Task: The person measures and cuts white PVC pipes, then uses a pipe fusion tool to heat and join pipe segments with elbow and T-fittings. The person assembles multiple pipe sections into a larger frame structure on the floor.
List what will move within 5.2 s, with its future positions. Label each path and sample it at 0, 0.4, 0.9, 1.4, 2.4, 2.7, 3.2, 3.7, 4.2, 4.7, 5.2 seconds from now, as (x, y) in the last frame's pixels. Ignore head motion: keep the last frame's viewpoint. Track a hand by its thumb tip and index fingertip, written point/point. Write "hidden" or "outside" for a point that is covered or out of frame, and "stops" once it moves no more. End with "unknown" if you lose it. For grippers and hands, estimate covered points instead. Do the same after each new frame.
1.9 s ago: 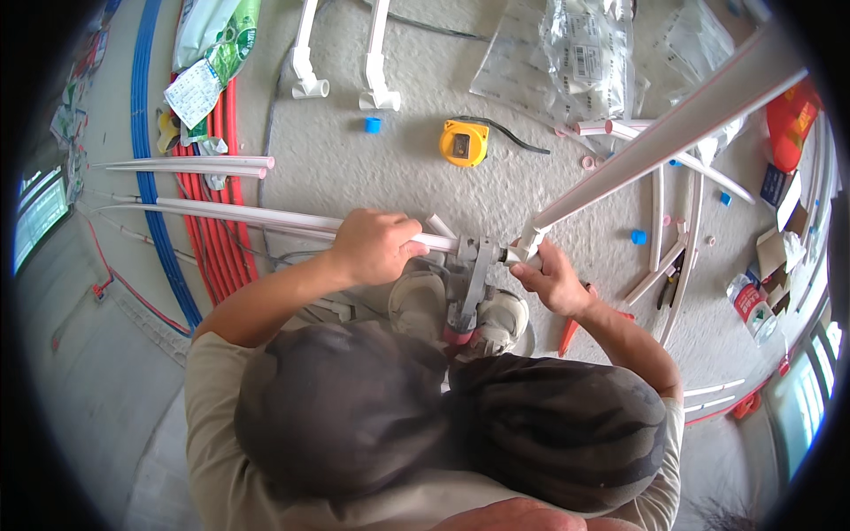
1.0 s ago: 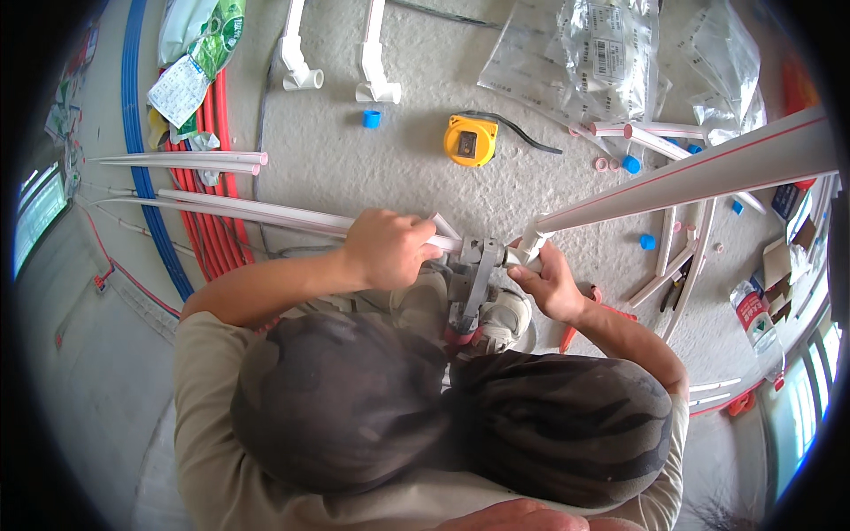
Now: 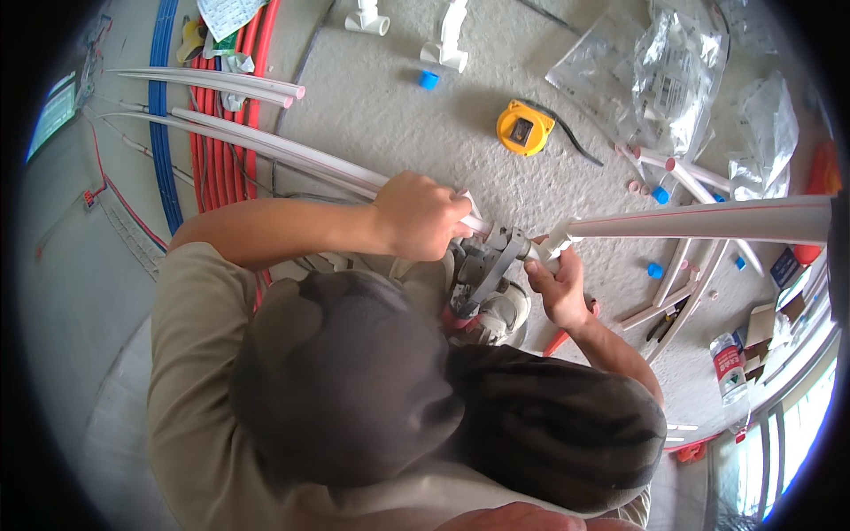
straight white pipe with red stripe: (308, 157) (303, 160) (299, 164) (295, 166) (285, 165) (281, 166) (288, 192) (308, 245) (300, 247) (288, 235) (293, 228)
white pipe with elbow and T-fitting: (691, 222) (702, 232) (701, 245) (708, 219) (690, 141) (686, 151) (692, 180) (741, 367) (734, 379) (741, 364) (746, 347)
left hand: (461, 231)/(446, 219) (466, 239)/(453, 224) (464, 242)/(446, 228) (465, 239)/(450, 225) (466, 227)/(451, 210) (459, 227)/(444, 211) (454, 256)/(436, 239) (494, 333)/(481, 315) (486, 341)/(475, 321) (481, 331)/(481, 314) (491, 332)/(481, 315)
right hand: (526, 266)/(528, 250) (529, 268)/(532, 252) (528, 269)/(531, 252) (528, 264)/(529, 248) (531, 248)/(533, 249) (533, 253)/(533, 252) (555, 260)/(552, 260) (558, 356)/(563, 326) (539, 375)/(546, 330) (538, 362)/(545, 323) (531, 345)/(544, 321)

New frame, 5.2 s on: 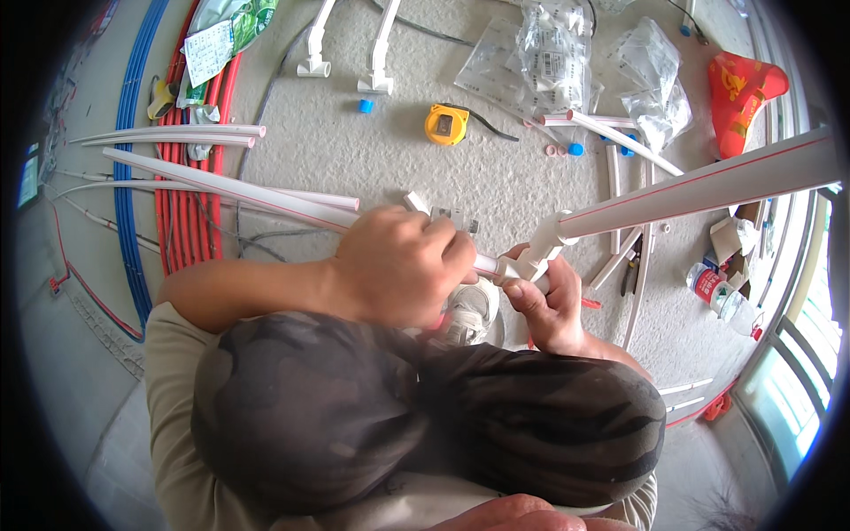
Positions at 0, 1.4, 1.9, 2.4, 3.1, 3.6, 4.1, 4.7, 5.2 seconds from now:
straight white pipe with red stripe: (272, 202) (245, 116) (85, 191) (184, 39) (198, 62) hidden hidden hidden hidden
white pipe with elbow and T-fitting: (691, 191) (743, 214) (702, 402) (716, 276) (655, 67) hidden (631, 290) (779, 186) hidden
left hand: (462, 275)/(448, 255) (499, 250)/(491, 210) unknown
right hand: (504, 285)/(508, 261) (547, 259)/(528, 226) (515, 307)/(519, 241) (512, 246)/(515, 209) (472, 196)/(480, 153) (665, 183)/(528, 143) (570, 272)/(601, 262) (522, 338)/(555, 362) (533, 278)/(745, 366)

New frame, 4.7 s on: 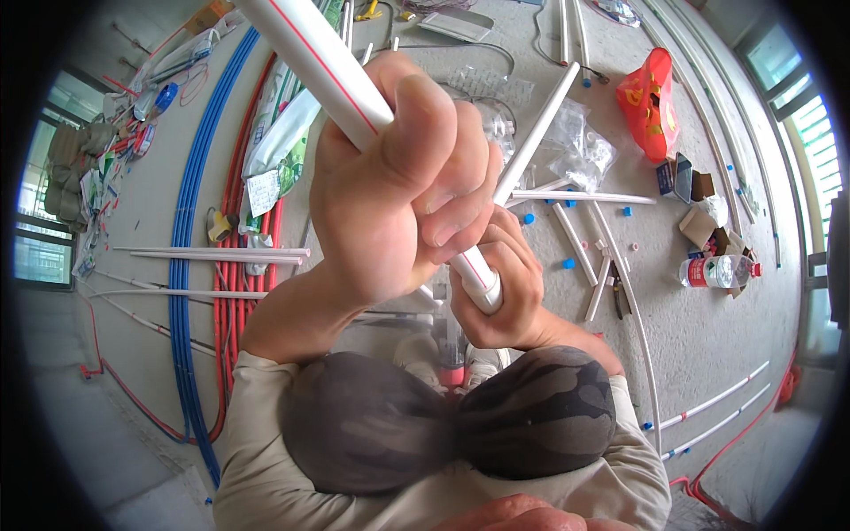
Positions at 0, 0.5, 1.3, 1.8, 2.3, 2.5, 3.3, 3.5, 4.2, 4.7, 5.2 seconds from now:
straight white pipe with red stripe: (348, 96) (261, 135) (241, 159) (212, 183) (199, 191) (200, 221) (266, 208) (269, 204) (284, 171) (228, 100) (217, 89)
white pipe with elbow and T-fitting: (535, 135) (498, 66) (417, 52) (530, 39) (595, 55) (619, 138) (643, 297) (633, 296) (601, 247) (417, 83) (280, 45)
left hand: (407, 68)/(412, 144) (263, 98)/(286, 143) (240, 130)/(265, 169) (251, 152)/(296, 191) (249, 166)/(302, 199) (268, 209)/(315, 222) (316, 251)/(362, 259) (329, 253)/(369, 262) (356, 224)/(380, 238) (267, 112)/(274, 141) (266, 86)/(264, 102)
right hand: (464, 281)/(463, 261) (443, 233)/(453, 177) (432, 292)/(440, 256) (468, 332)/(463, 303) (497, 289)/(496, 259) (468, 281)/(473, 196) (431, 316)/(440, 289) (432, 315)/(442, 291) (434, 304)/(440, 281) (449, 235)/(441, 222) (453, 265)/(449, 254)

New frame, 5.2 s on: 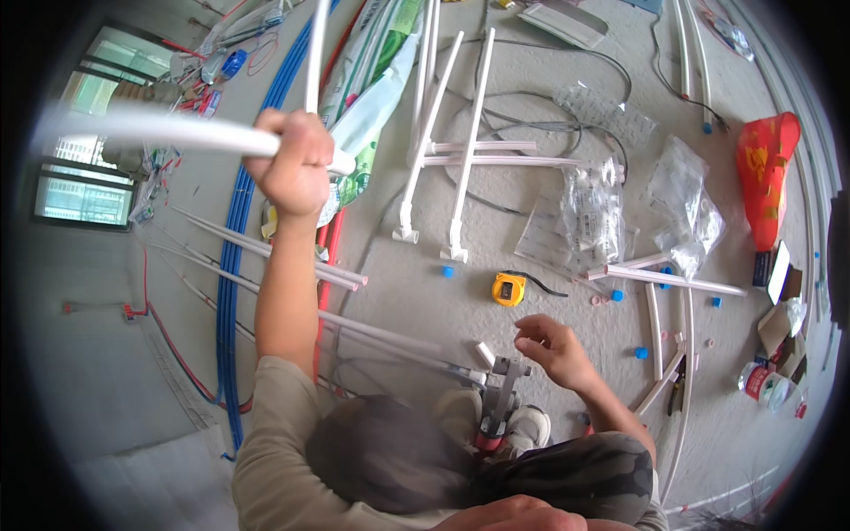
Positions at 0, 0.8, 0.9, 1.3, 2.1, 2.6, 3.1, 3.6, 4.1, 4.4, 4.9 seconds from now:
straight white pipe with red stripe: (219, 135) (369, 95) (382, 91) (388, 89) (408, 82) stops
white pipe with elbow and T-fitting: (316, 53) (530, 222) (526, 196) (508, 153) (512, 130) (505, 140) (529, 139) stops
white pipe with elbow and T-fitting: (473, 133) (473, 133) (473, 133) (473, 133) (477, 185) (432, 298) (422, 128) (605, 165) (651, 189) (706, 329) (731, 357)
straight white pipe with red stripe: (259, 251) (259, 251) (259, 251) (259, 251) (259, 251) (259, 251) (259, 251) (259, 251) (268, 263) (330, 294) (396, 366)
left hand: (297, 118)/(297, 138) (394, 118)/(382, 133) (400, 111)/(394, 119) (396, 109)/(394, 117) (423, 304)/(422, 297) (319, 419)/(334, 410) (482, 312)/(483, 299) (398, 286)/(399, 259) (344, 279)/(343, 270) (432, 315)/(439, 298) (509, 387)/(516, 370)
right hand: (520, 343)/(519, 325) (585, 239)/(591, 223) (576, 211)/(584, 205) (546, 158)/(546, 148) (535, 129)/(536, 121) (563, 132)/(554, 108) (484, 353)/(479, 298) (516, 361)/(505, 342) (557, 362)/(549, 350) (553, 394)/(547, 369) (580, 366)/(575, 341)

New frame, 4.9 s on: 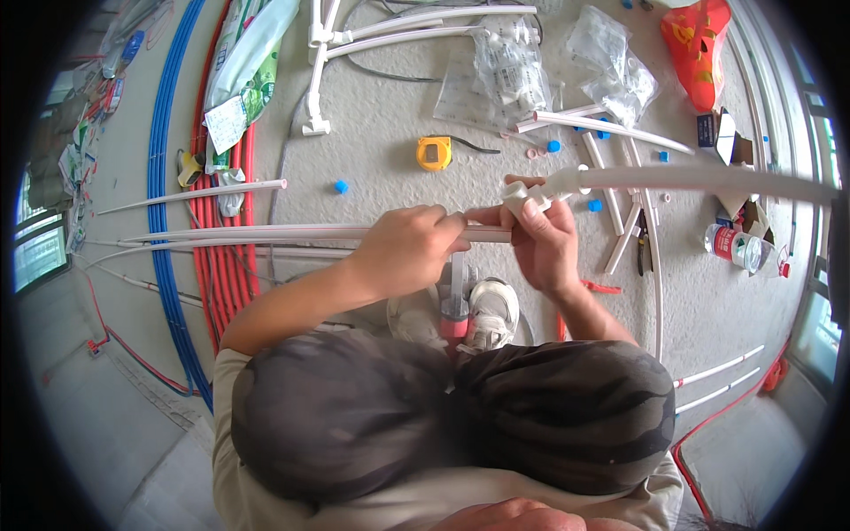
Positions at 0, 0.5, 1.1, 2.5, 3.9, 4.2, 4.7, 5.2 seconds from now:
white pipe with elbow and T-fitting: (697, 179) (704, 205) (654, 216) (645, 171) (587, 121) (598, 139) (601, 151) (592, 154)
straight white pipe with red stripe: (312, 232) (234, 262) (283, 237) (242, 229) (288, 226) (286, 218) (290, 221) (293, 219)
left hand: (454, 248)/(457, 225) (458, 255)/(423, 241) (390, 256)/(367, 248) (358, 244)/(360, 231) (410, 247)/(394, 244) (412, 247)/(396, 243) (414, 251)/(401, 247) (419, 252)/(406, 251)
right hand: (528, 200)/(514, 178) (572, 188)/(553, 160) (520, 278)/(513, 264) (521, 266)/(513, 255) (491, 251)/(485, 239) (488, 252)/(482, 242) (483, 258)/(479, 246) (481, 258)/(481, 246)

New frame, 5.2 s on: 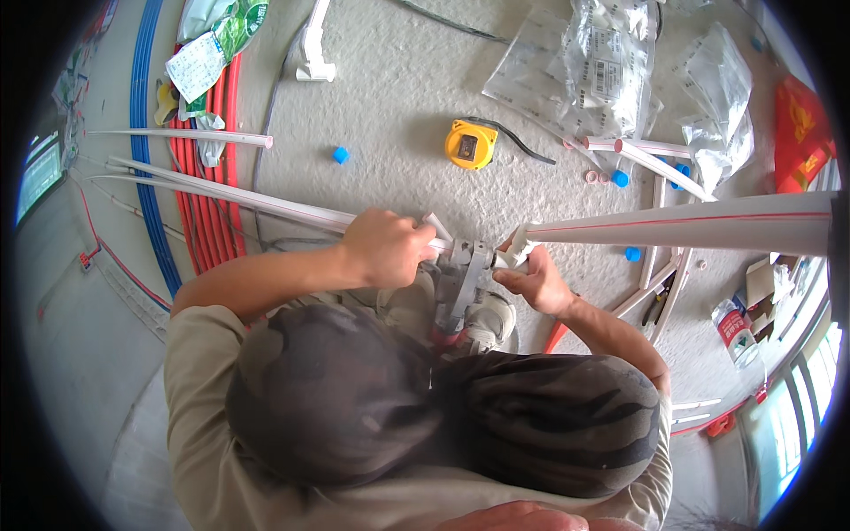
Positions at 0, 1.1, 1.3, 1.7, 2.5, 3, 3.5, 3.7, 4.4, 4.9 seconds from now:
white pipe with elbow and T-fitting: (664, 227) (681, 244) (678, 240) (680, 246) (674, 254) (676, 263) (673, 255) (673, 250) (669, 229) (680, 223)
left hand: (427, 253)/(413, 246) (442, 260)/(424, 248) (442, 260)/(425, 248) (439, 263)/(421, 252) (440, 267)/(420, 255) (440, 267)/(421, 256) (439, 268)/(417, 257) (437, 266)/(417, 254) (426, 264)/(406, 248) (420, 266)/(395, 248)
right hand: (495, 274)/(499, 258) (499, 280)/(506, 258) (498, 278)/(506, 256) (495, 282)/(501, 260) (492, 284)/(501, 260) (493, 286)/(499, 263) (498, 283)/(501, 263) (505, 280)/(503, 262) (507, 280)/(504, 264) (518, 280)/(511, 267)

